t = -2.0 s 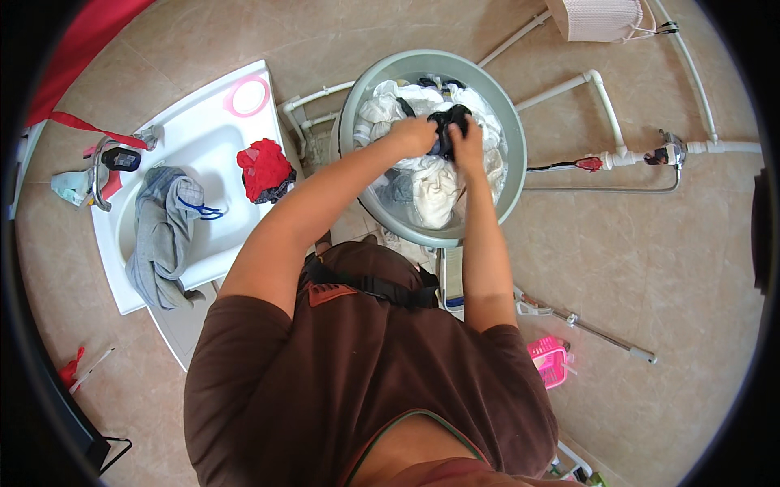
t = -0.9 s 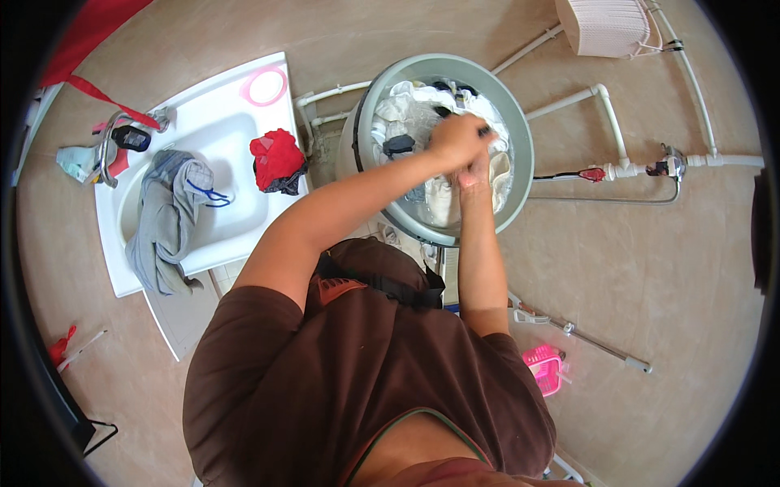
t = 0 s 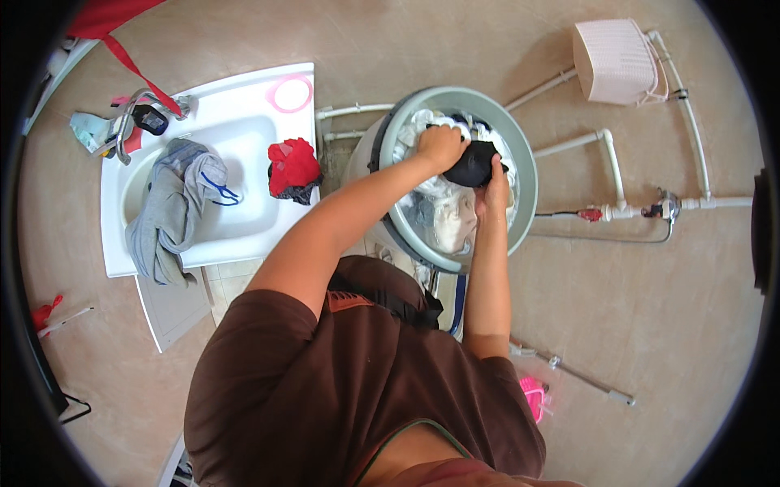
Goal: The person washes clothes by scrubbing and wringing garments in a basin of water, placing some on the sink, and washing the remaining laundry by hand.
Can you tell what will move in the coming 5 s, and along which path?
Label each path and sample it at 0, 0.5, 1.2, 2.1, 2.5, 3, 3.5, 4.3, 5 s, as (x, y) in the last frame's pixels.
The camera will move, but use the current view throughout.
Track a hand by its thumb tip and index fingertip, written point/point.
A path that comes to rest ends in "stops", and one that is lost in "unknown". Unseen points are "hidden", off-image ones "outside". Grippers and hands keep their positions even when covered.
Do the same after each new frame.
black garment: (472, 164) (466, 180) (453, 169) (463, 175) (484, 152) (458, 175) (465, 184) (459, 168) (468, 164)
left hand: (472, 141)/(457, 139) (476, 162)/(467, 155) (512, 178)/(496, 176) (465, 154)/(454, 142) (475, 116)/(476, 132) (513, 195)/(498, 188) (488, 152)/(471, 155) (463, 154)/(460, 146) (506, 192)/(494, 183)
right hand: (497, 153)/(488, 149) (478, 156)/(474, 150) (487, 162)/(473, 153) (470, 150)/(474, 150) (521, 144)/(502, 131) (485, 166)/(469, 154) (488, 161)/(473, 156) (475, 142)/(479, 145) (489, 161)/(471, 151)

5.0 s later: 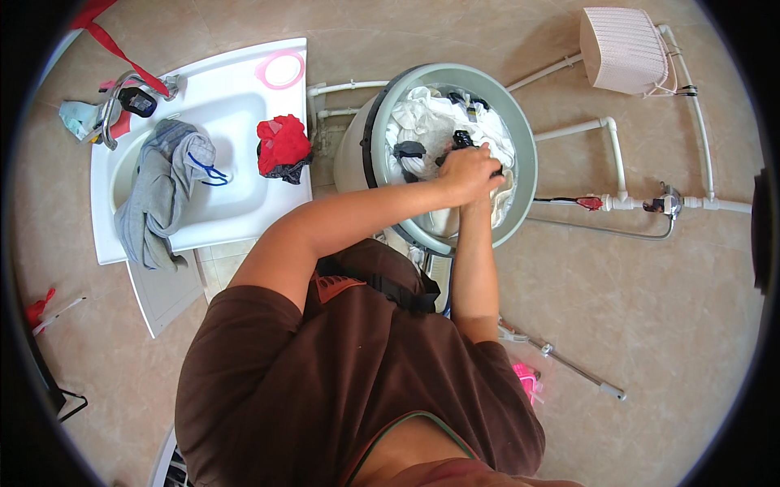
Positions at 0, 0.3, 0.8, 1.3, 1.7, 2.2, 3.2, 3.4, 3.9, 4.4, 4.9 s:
black garment: (462, 144) (459, 159) (446, 135) (481, 139) (441, 161) (483, 166) (303, 113) (300, 119) (302, 125) stops
dark blue-gray socks: (409, 150) (409, 150) (409, 150) (409, 150) (409, 150) (409, 150) (409, 150) (409, 150) (413, 151) (485, 116) (458, 137)
left hand: (501, 174)/(489, 164) (478, 124)/(463, 126) (438, 147)/(437, 128) (459, 107)/(447, 107) (495, 165)/(486, 161) (494, 155)/(480, 153) (308, 116)/(299, 100) (299, 112)/(287, 94) (329, 95)/(318, 72) (453, 93)/(452, 89) (445, 139)/(440, 130)
right hand: (484, 141)/(465, 130) (481, 139)/(465, 131) (454, 142)/(460, 131) (496, 120)/(491, 114) (498, 149)/(472, 134) (482, 136)/(457, 124) (437, 132)/(442, 136) (478, 135)/(475, 141) (416, 145)/(422, 127) (497, 114)/(498, 104) (453, 149)/(462, 142)

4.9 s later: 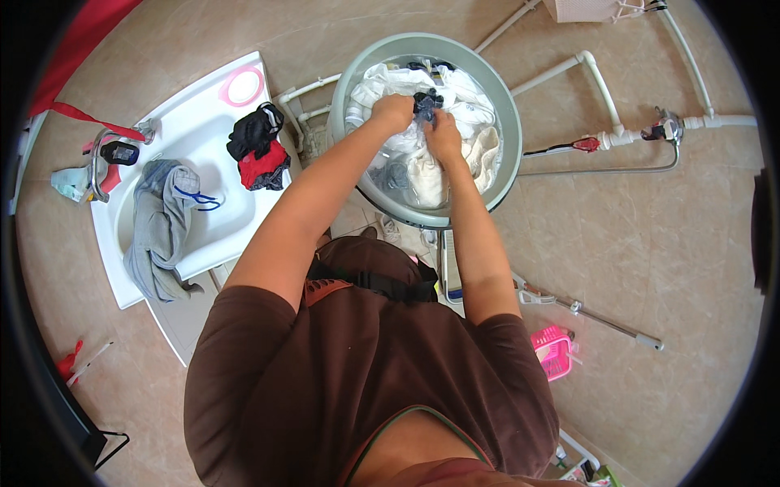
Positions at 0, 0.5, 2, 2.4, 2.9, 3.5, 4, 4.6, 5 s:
dark blue-gray socks: (425, 105) (421, 101) (438, 107) (423, 134) (426, 97) (434, 117) (419, 135) (425, 107) (433, 106)
left hand: (418, 110)/(412, 103) (404, 85)/(407, 86) (455, 113)/(444, 103) (453, 97)/(437, 102) (426, 75)/(409, 76) (434, 102)/(425, 99) (449, 96)/(434, 99) (422, 79)/(408, 80) (434, 110)/(426, 107)
right hand: (429, 118)/(438, 110) (402, 165)/(407, 158) (447, 103)/(432, 96) (440, 102)/(422, 99) (457, 88)/(457, 84) (434, 102)/(425, 97) (444, 97)/(417, 93) (470, 105)/(464, 101) (441, 113)/(436, 112)

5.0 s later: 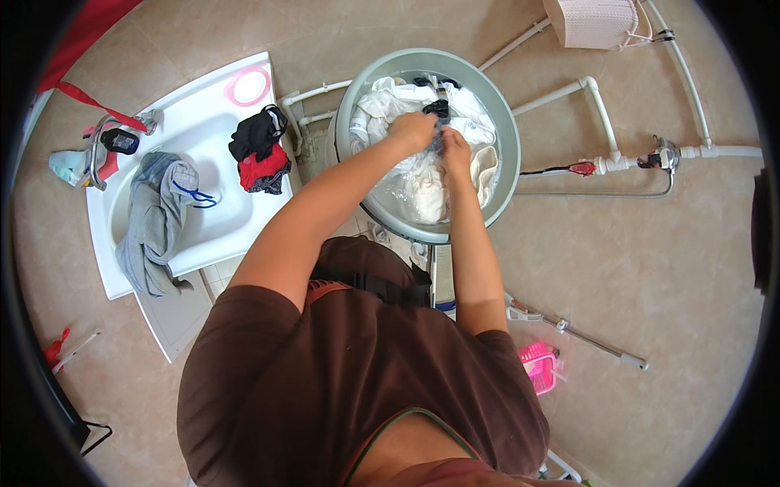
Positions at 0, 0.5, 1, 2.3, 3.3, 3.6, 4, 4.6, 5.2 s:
dark blue-gray socks: (438, 123) (460, 154) (447, 139) (437, 131) (437, 128) (469, 147) (437, 133) (436, 134) (433, 126)
left hand: (436, 125)/(428, 122) (461, 137)/(457, 131) (442, 136)/(439, 127) (436, 101)/(424, 100) (426, 126)/(423, 111) (463, 152)/(459, 146) (430, 109)/(419, 101) (475, 160)/(465, 152) (418, 120)/(416, 112)
right hand: (442, 129)/(438, 127) (464, 123)/(444, 119) (454, 123)/(440, 117) (461, 121)/(448, 117) (464, 127)/(450, 123) (463, 133)/(449, 126) (467, 129)/(452, 124) (467, 129)/(443, 122) (446, 121)/(455, 115)

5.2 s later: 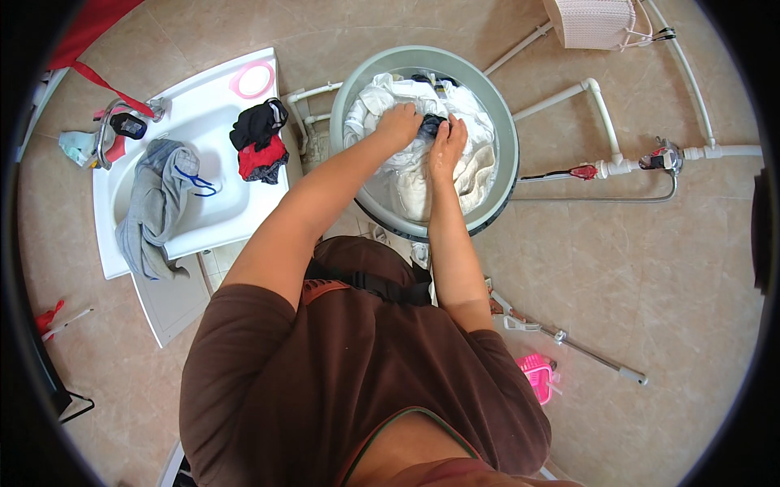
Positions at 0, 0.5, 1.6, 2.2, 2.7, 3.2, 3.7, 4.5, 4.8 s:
dark blue-gray socks: (431, 125) (435, 129) hidden (418, 135) (418, 135) (427, 130) (420, 139) (410, 143) (330, 123)
left hand: (417, 119)/(415, 111) (468, 148)/(463, 140) (455, 136)/(454, 131) (403, 131)/(401, 127) (407, 118)/(404, 120) (427, 103)/(429, 112) (415, 96)/(435, 122) (397, 104)/(406, 131) (312, 88)/(326, 104)
right hand: (444, 120)/(453, 115) (454, 130)/(447, 133) (463, 129)/(443, 122) (432, 128)/(436, 121) (437, 123)/(442, 120) (438, 111)/(438, 110) (433, 111)/(434, 101) (442, 106)/(423, 106) (371, 119)/(370, 107)

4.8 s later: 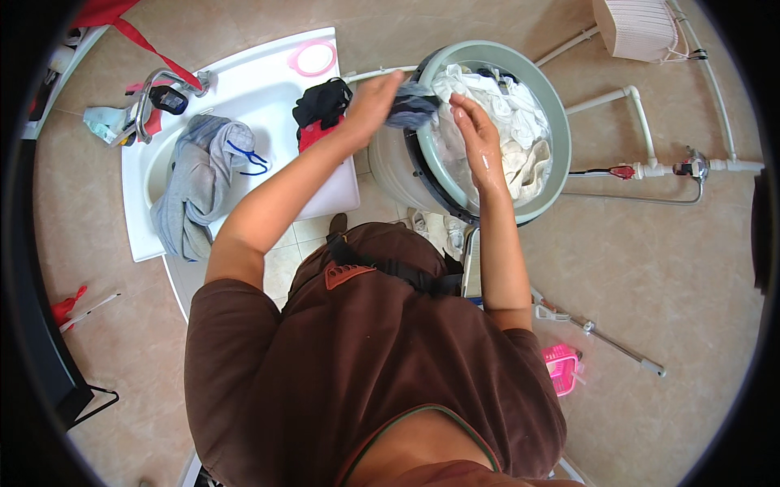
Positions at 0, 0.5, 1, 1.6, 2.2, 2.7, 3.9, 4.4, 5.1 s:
dark blue-gray socks: (412, 106) (342, 157) (342, 157) hidden hidden hidden hidden hidden hidden
white garment: (475, 99) (475, 99) (475, 99) (475, 99) (499, 119) (521, 152) (505, 134) (513, 122) (516, 125)
left hand: (396, 69)/(404, 87) (330, 155)/(322, 146) (347, 130)/(341, 116) (455, 129)/(460, 121) (460, 136)/(464, 125) (495, 117)/(485, 118) (490, 57)/(483, 64) (563, 109)/(554, 110) (472, 97)/(467, 81)
right hand: (459, 106)/(454, 94) (433, 144)/(436, 136) (430, 143)/(440, 143) (465, 144)/(464, 142) (495, 148)/(496, 141) (471, 155)/(487, 138) (502, 143)/(505, 135) (537, 103)/(525, 91) (544, 145)/(554, 143)

